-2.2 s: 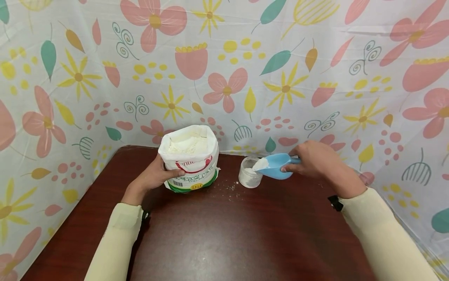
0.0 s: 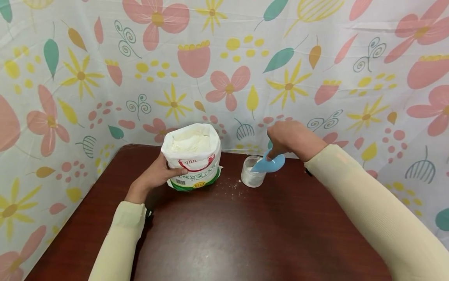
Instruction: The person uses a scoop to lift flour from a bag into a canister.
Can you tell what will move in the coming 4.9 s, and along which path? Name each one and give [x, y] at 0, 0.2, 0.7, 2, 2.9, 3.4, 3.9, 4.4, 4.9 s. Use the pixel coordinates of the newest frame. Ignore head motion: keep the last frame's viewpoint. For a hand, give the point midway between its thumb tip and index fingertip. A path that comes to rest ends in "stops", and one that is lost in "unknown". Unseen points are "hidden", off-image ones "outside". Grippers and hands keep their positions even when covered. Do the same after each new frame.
light blue plastic scoop: [270, 162] [270, 161] [270, 161] [272, 159] [270, 157] [272, 157] [273, 154] [270, 147] [265, 142]
right hand: [281, 154] [278, 154] [274, 150] [283, 153] [284, 154] [289, 155] [288, 150] [290, 144] [284, 143]

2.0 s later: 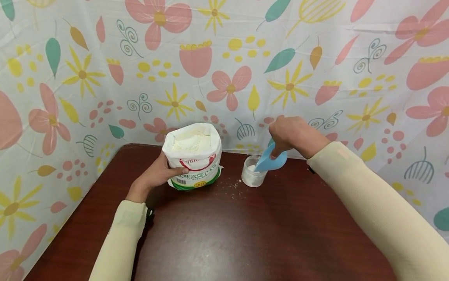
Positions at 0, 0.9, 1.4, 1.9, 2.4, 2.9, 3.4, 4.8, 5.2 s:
light blue plastic scoop: [272, 158] [271, 157] [273, 157] [274, 154] [270, 147] [266, 142] [259, 140] [231, 139] [223, 140]
right hand: [284, 152] [285, 154] [289, 154] [289, 150] [290, 144] [285, 142] [282, 143] [255, 142] [247, 143]

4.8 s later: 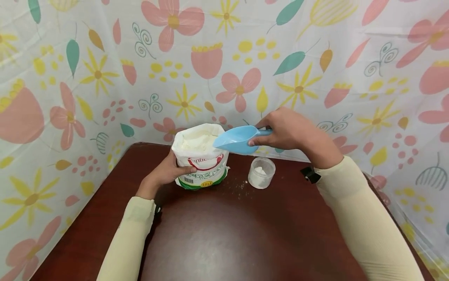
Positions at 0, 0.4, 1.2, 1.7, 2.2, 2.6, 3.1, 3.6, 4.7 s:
light blue plastic scoop: [239, 140] [231, 141] [226, 143] [223, 144] [222, 144] [220, 144] [219, 144] [217, 144] [215, 144]
right hand: [264, 143] [255, 143] [249, 146] [245, 149] [243, 150] [241, 150] [239, 150] [237, 151] [231, 146]

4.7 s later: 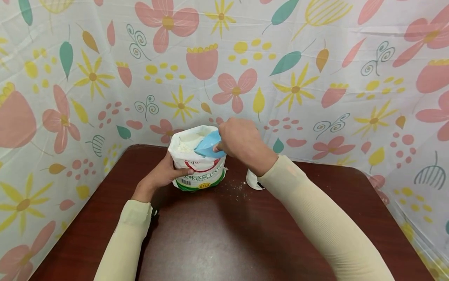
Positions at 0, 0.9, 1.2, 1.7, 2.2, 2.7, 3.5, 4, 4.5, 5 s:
light blue plastic scoop: [211, 145] [208, 144] [207, 143] [205, 143] [204, 143] [206, 143] [212, 141] [215, 139] [224, 137] [235, 140]
right hand: [228, 148] [225, 149] [222, 148] [219, 149] [220, 148] [221, 137] [231, 148] [236, 147] [246, 147] [259, 153]

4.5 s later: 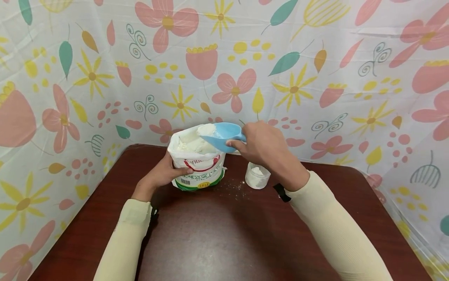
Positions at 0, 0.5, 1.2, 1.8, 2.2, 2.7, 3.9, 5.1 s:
light blue plastic scoop: [224, 137] [235, 140] [259, 149] [272, 156] [282, 162] [286, 168] [283, 170] [280, 169]
right hand: [246, 147] [258, 152] [284, 164] [297, 171] [307, 177] [309, 182] [306, 179] [299, 173]

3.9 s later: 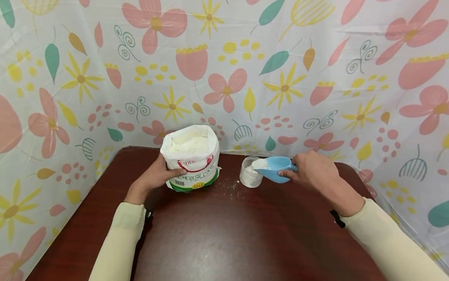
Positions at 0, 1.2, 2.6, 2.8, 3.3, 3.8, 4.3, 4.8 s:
light blue plastic scoop: [276, 169] [272, 167] [267, 165] [267, 166] [266, 165] [266, 164] [268, 162] [270, 162]
right hand: [297, 176] [290, 170] [281, 163] [281, 162] [278, 160] [276, 158] stops

